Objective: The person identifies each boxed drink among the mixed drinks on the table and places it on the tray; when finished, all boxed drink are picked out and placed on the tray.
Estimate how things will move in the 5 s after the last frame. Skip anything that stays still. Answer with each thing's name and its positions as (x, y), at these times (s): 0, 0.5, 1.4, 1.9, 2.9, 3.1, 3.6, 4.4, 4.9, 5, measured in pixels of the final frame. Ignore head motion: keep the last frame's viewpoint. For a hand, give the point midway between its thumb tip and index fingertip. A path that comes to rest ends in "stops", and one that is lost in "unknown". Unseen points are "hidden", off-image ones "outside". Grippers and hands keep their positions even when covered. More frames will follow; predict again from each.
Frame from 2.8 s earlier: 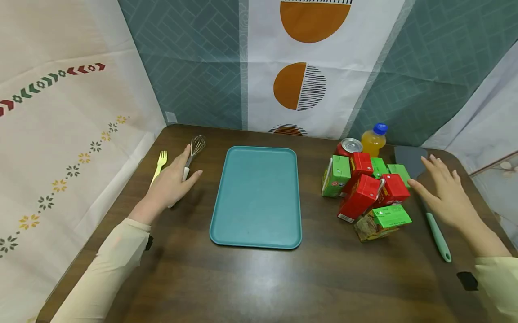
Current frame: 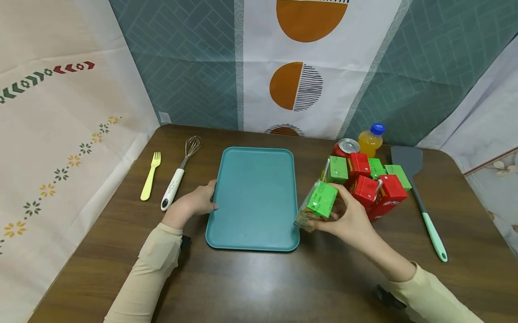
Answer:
green-topped picture drink carton: (316, 206) (269, 168) (234, 154) stops
red drink carton: (363, 194) (363, 194) (363, 194) (363, 194) (363, 194) (363, 194) (359, 200) (356, 211) (346, 201) (336, 196)
right hand: (314, 203) (267, 164) (234, 146) (248, 162) (346, 193) (360, 194) (361, 193) (351, 212) (346, 199) (339, 190)

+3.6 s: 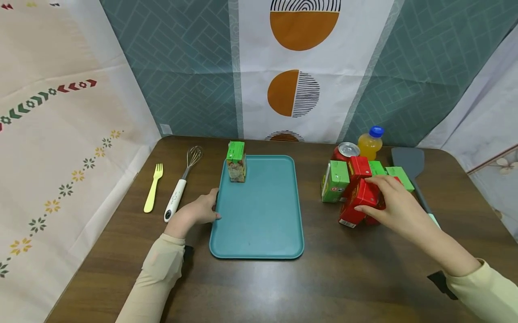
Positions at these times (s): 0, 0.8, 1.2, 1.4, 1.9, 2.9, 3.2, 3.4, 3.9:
red drink carton: (359, 203) (356, 214) (346, 205) (335, 200) (292, 166) (259, 159) stops
right hand: (361, 196) (353, 215) (346, 202) (338, 193) (293, 158) (251, 147) (254, 146) (261, 146) (292, 166)

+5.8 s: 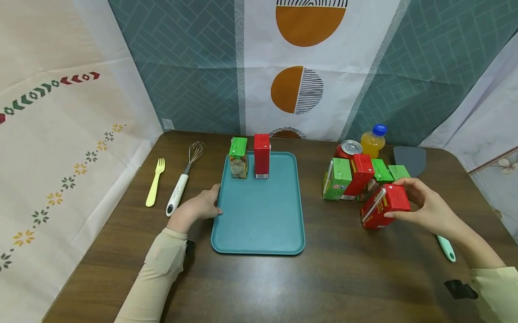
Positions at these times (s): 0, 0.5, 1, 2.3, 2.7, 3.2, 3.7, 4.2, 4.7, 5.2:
red drink carton: (384, 206) (378, 210) (335, 182) (284, 154) stops
green drink carton: (398, 173) (398, 173) (398, 173) (398, 173) (398, 173) (398, 173) (398, 173) (398, 173) (398, 173) (396, 190)
right hand: (390, 199) (383, 200) (341, 170) (279, 140) (281, 139) (308, 149) (362, 167) (397, 177) (394, 176) (396, 181)

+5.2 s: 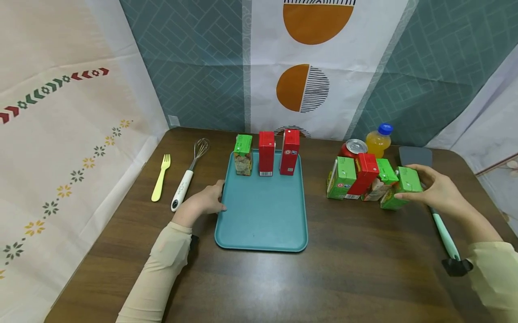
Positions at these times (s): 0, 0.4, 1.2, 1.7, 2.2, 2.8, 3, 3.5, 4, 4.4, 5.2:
green drink carton: (401, 188) (416, 193) (348, 194) (274, 180) (248, 180) (238, 180) stops
right hand: (401, 181) (417, 185) (348, 186) (272, 169) (241, 171) (231, 173) (237, 173) (286, 189) (368, 189) (384, 174) (386, 175)

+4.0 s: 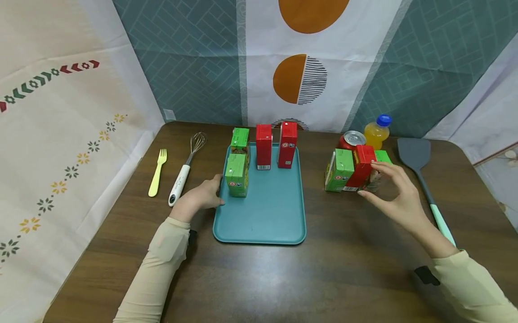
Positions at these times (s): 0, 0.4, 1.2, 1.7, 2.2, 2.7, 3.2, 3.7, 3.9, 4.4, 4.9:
green-topped picture drink carton: (380, 164) (380, 164) (381, 173) (390, 188) (333, 179) (283, 177) (262, 175) stops
right hand: (366, 182) (383, 167) (385, 167) (393, 183) (338, 171) (283, 167) (260, 170) (262, 170) (262, 170) (258, 169) (288, 171)

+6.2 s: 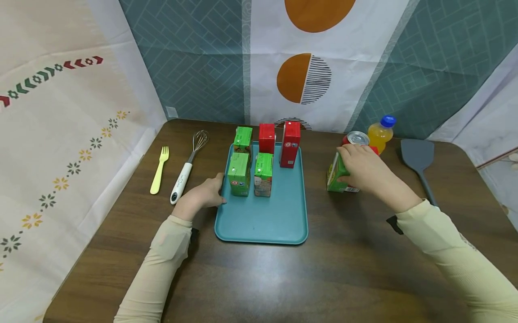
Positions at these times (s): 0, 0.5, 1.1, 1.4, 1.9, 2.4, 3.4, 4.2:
green drink carton: (338, 173) (334, 174) (314, 167) (299, 174) (291, 175) stops
right hand: (337, 166) (334, 170) (313, 160) (297, 167) (284, 168) (288, 167) (358, 171) (370, 163)

